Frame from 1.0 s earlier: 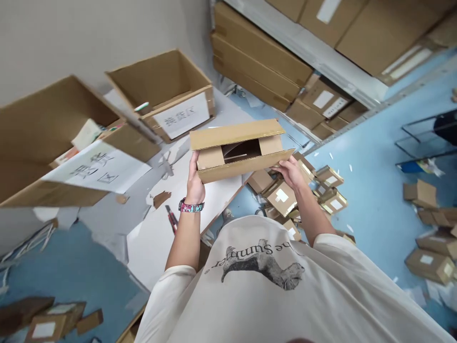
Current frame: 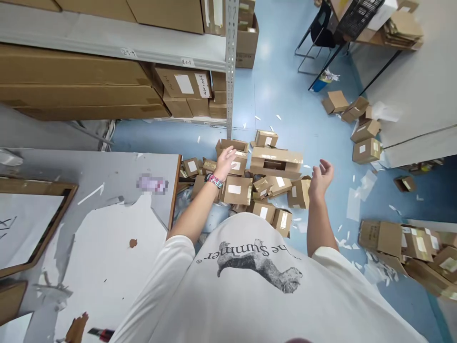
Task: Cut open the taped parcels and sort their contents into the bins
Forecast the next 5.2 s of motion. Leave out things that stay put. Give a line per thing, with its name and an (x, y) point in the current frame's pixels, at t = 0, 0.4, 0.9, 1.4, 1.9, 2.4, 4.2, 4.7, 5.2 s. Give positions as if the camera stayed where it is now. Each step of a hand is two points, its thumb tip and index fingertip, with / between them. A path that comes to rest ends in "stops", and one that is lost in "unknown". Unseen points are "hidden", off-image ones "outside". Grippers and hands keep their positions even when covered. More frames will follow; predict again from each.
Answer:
oblong yellow-taped parcel: outside outside outside outside outside outside outside outside (88, 297)
left hand: (238, 154)/(235, 146) (191, 179)/(189, 173) (104, 273)/(107, 263) outside outside outside outside outside (115, 334)/(109, 328)
right hand: (314, 166)/(319, 160) (255, 150)/(256, 144) (143, 199)/(146, 191) (58, 315)/(63, 304) outside outside outside outside/(61, 331) (94, 283)/(80, 270)

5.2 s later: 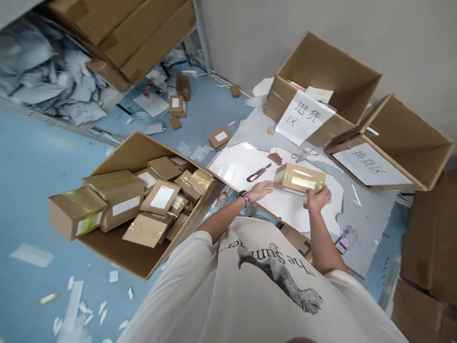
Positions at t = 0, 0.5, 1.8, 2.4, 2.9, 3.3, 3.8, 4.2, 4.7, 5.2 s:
yellow-taped parcel with white label: (201, 181) (199, 181) (211, 132) (280, 140) stops
squarish yellow-taped parcel with white label: (161, 197) (161, 197) (161, 197) (161, 197) (161, 197) (159, 197) (166, 198) (180, 184) (204, 158) (239, 146)
left hand: (274, 189)/(275, 181) (206, 190)/(196, 174) (201, 145)/(183, 128) (264, 153)/(258, 146) (188, 172)/(185, 168) (170, 199)/(151, 191) (176, 201)/(163, 195) unknown
right hand: (307, 186)/(320, 181) (241, 157)/(243, 149) (268, 158)/(268, 155) (299, 169)/(298, 166) (253, 154)/(254, 152) (207, 155)/(212, 153) (199, 155)/(206, 153) (203, 154)/(208, 152) (217, 157)/(219, 150) (274, 171)/(275, 167)

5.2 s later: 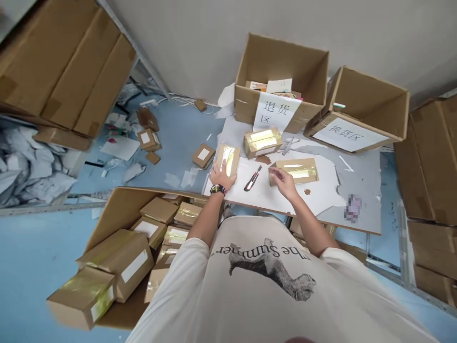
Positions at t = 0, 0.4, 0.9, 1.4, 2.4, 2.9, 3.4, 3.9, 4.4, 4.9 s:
oblong yellow-taped parcel: (295, 171) (295, 171) (294, 170) (302, 166) (307, 169) (307, 169) (307, 169) (307, 170) (289, 175) (266, 173)
yellow-taped parcel with white label: (263, 142) (263, 142) (263, 142) (263, 142) (263, 142) (264, 142) (258, 162) (245, 170) (245, 167) (243, 167)
red and black utility knife: (253, 179) (253, 179) (253, 179) (254, 179) (328, 192) (334, 190) (331, 193) stops
left hand: (235, 175)/(223, 160) (231, 175)/(216, 162) (250, 186)/(249, 174) (254, 185)/(250, 182) (267, 161)/(266, 148) (259, 157)/(257, 134) (258, 175)/(250, 158) (250, 184)/(239, 171) (251, 180)/(239, 168) (254, 181)/(252, 170)
right hand: (270, 174)/(269, 169) (287, 176)/(283, 170) (275, 180)/(278, 165) (289, 185)/(282, 169) (316, 191)/(316, 191) (326, 187)/(322, 188) (321, 175)/(321, 169) (310, 178)/(296, 168) (291, 184)/(273, 178) (275, 181)/(259, 177)

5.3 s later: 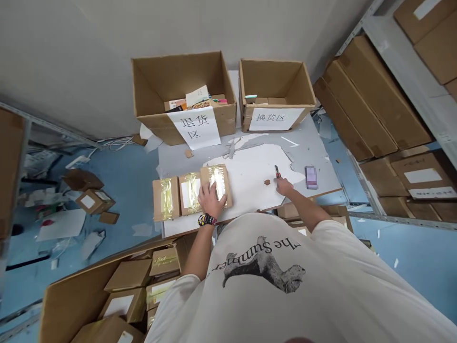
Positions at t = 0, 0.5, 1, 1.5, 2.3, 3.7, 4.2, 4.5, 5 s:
oblong yellow-taped parcel: (216, 186) (220, 183) (239, 181) (253, 178) (253, 178) (259, 172) stops
red and black utility knife: (278, 174) (280, 177) (280, 179) (280, 180) (279, 181) hidden (263, 170) (256, 170) (250, 169)
left hand: (224, 194)/(215, 183) (233, 188)/(210, 178) (242, 191)/(231, 172) (249, 194)/(258, 174) (251, 194)/(258, 174) (249, 179)/(239, 164) stops
right hand: (278, 188)/(274, 181) (275, 185)/(277, 182) (277, 187)/(280, 186) (280, 187)/(281, 188) (298, 182)/(297, 179) unknown

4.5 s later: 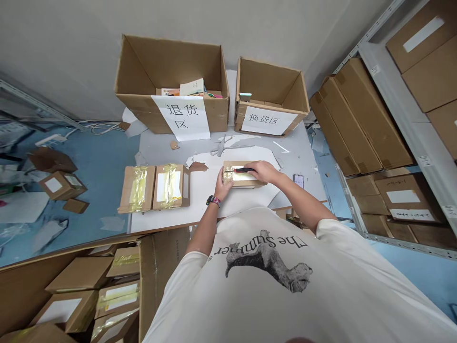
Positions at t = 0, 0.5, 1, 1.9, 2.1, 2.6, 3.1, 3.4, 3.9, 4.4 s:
oblong yellow-taped parcel: (243, 173) (244, 173) (245, 174) (241, 174) (239, 174) (252, 175) stops
red and black utility knife: (241, 171) (236, 169) (238, 169) (243, 173) (242, 173) (251, 174) (254, 174) (268, 174) (277, 175) (282, 179)
left hand: (234, 180)/(223, 165) (233, 180)/(223, 166) (233, 180)/(224, 168) (230, 180)/(223, 170) (228, 181)/(222, 170) (243, 183)/(235, 163) (247, 184)/(234, 165) (248, 183)/(235, 165) (248, 183)/(235, 164) (250, 183)/(238, 164)
right hand: (249, 172)/(243, 170) (246, 167)/(242, 168) (248, 170)/(245, 170) (253, 176)/(249, 174) (252, 176)/(249, 175) (260, 176)/(256, 176) (268, 176)/(264, 178) (279, 176)/(274, 177) (292, 179)/(286, 179) (296, 182)/(289, 183)

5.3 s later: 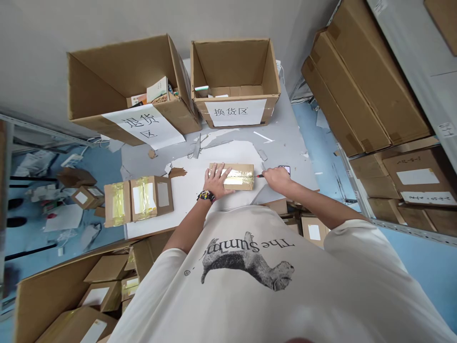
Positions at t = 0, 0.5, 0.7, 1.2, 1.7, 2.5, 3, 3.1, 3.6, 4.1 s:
red and black utility knife: (260, 176) (262, 177) (262, 172) (262, 172) (270, 166) (246, 155) (255, 159) (256, 164) (260, 174) (260, 173)
left hand: (235, 191)/(230, 168) (233, 189)/(229, 168) (233, 186)/(228, 165) (233, 187)/(227, 165) (233, 183)/(226, 164) (245, 184)/(238, 171) (242, 184)/(239, 171) stops
right hand: (272, 178)/(267, 179) (274, 180)/(269, 180) (272, 177)/(268, 176) (274, 177)/(269, 176) (276, 173)/(273, 169) (244, 166)/(244, 160) (256, 163)/(252, 163) (261, 169)/(257, 169) (265, 178)/(264, 181) (266, 177)/(266, 182)

